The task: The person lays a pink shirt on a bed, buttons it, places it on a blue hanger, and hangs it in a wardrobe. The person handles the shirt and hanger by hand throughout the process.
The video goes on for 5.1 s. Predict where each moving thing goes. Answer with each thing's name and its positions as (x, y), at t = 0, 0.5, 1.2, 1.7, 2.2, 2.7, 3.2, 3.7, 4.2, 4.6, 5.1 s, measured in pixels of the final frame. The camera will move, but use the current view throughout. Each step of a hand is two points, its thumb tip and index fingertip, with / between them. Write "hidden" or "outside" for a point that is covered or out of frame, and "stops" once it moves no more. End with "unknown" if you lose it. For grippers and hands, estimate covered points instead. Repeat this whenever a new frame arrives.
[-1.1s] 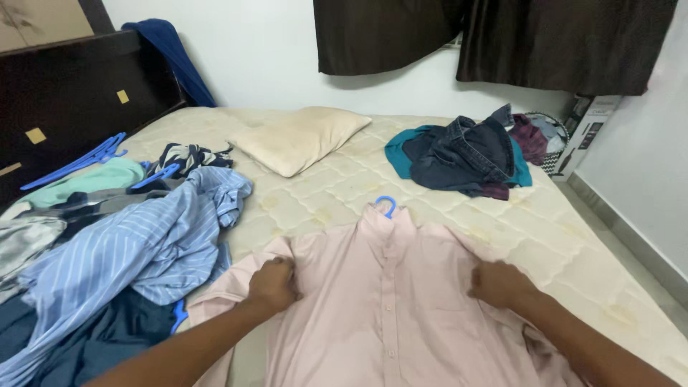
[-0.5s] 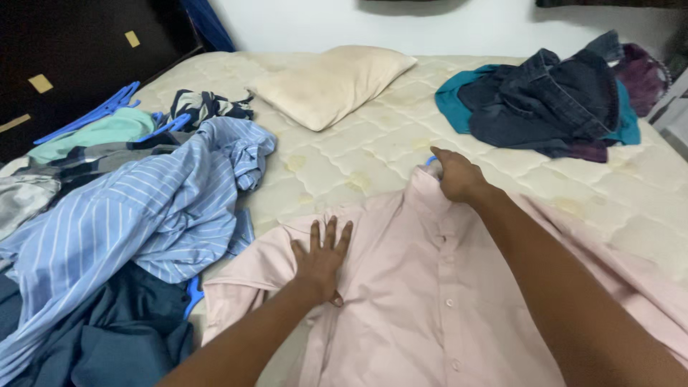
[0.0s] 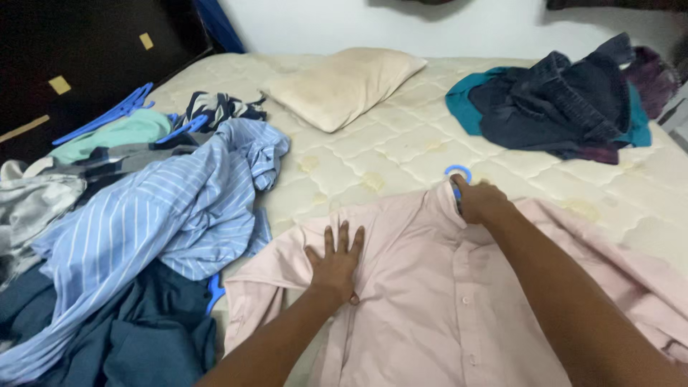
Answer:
pink button-up shirt: (464, 301) (466, 295) (567, 254) hidden hidden hidden hidden hidden hidden hidden hidden
blue plastic hanger: (458, 185) (462, 166) outside hidden hidden hidden hidden hidden hidden hidden hidden
left hand: (354, 304)/(360, 227) (354, 289)/(361, 223) (380, 62)/outside unknown
right hand: (464, 204)/(456, 175) (461, 186)/(468, 159) outside unknown

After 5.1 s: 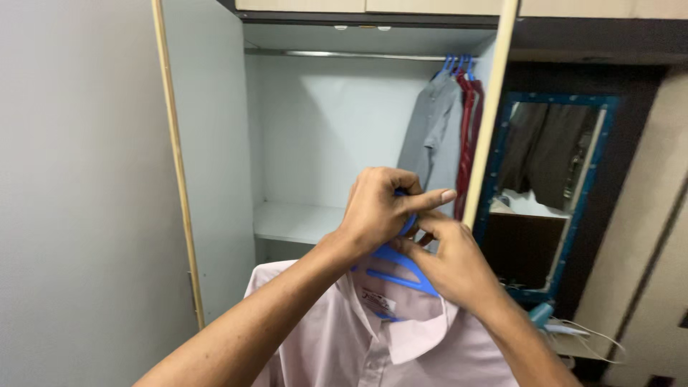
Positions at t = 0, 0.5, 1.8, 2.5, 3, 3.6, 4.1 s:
pink button-up shirt: (371, 344) (349, 365) (367, 213) (383, 170) (379, 159) (385, 163) (372, 172)
blue plastic hanger: (392, 258) (372, 266) (383, 151) (401, 101) (387, 88) stops
left hand: (448, 191)/(411, 210) (355, 239)/(352, 228) (357, 163)/(349, 155) (389, 144)/(376, 124) (391, 132)/(390, 116) (398, 134)/(402, 119) (370, 115)/(368, 126)
right hand: (394, 241)/(399, 237) (375, 251)/(379, 255) (413, 193)/(422, 195) (424, 134)/(437, 135) (406, 112)/(421, 108) (407, 119)/(424, 117) (400, 123)/(392, 132)

